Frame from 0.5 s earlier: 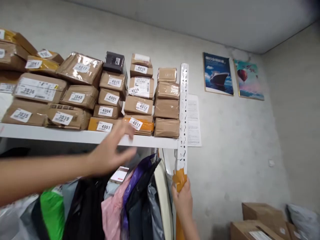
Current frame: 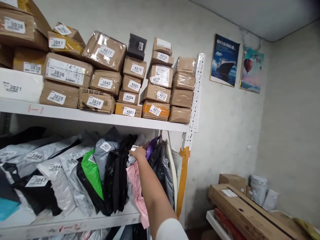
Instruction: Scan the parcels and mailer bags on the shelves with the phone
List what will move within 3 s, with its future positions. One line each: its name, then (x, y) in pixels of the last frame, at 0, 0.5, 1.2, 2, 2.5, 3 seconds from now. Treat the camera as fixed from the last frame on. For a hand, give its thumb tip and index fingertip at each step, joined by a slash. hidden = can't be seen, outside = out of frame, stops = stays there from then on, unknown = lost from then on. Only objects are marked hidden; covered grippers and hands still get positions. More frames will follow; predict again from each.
smartphone: (134, 149) (92, 207) outside hidden hidden outside
right hand: (132, 149)/(136, 146) (104, 217)/(117, 192) outside outside unknown

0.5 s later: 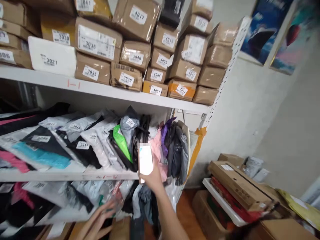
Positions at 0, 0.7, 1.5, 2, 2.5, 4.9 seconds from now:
smartphone: (146, 161) outside outside outside outside hidden
left hand: (110, 211)/(116, 192) outside/(113, 227) outside/(106, 237) outside/(108, 237) outside/(110, 236) (144, 134)/(138, 131)
right hand: (140, 171)/(145, 156) outside/(122, 230) outside outside outside unknown

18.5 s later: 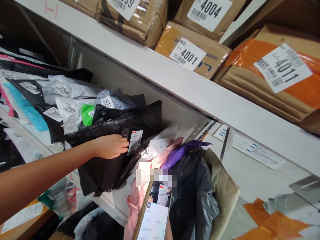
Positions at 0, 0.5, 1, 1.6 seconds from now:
smartphone: hidden (140, 219) (135, 219) (134, 221)
black plastic mailer bag: (115, 148) (116, 144) (116, 140) (116, 140)

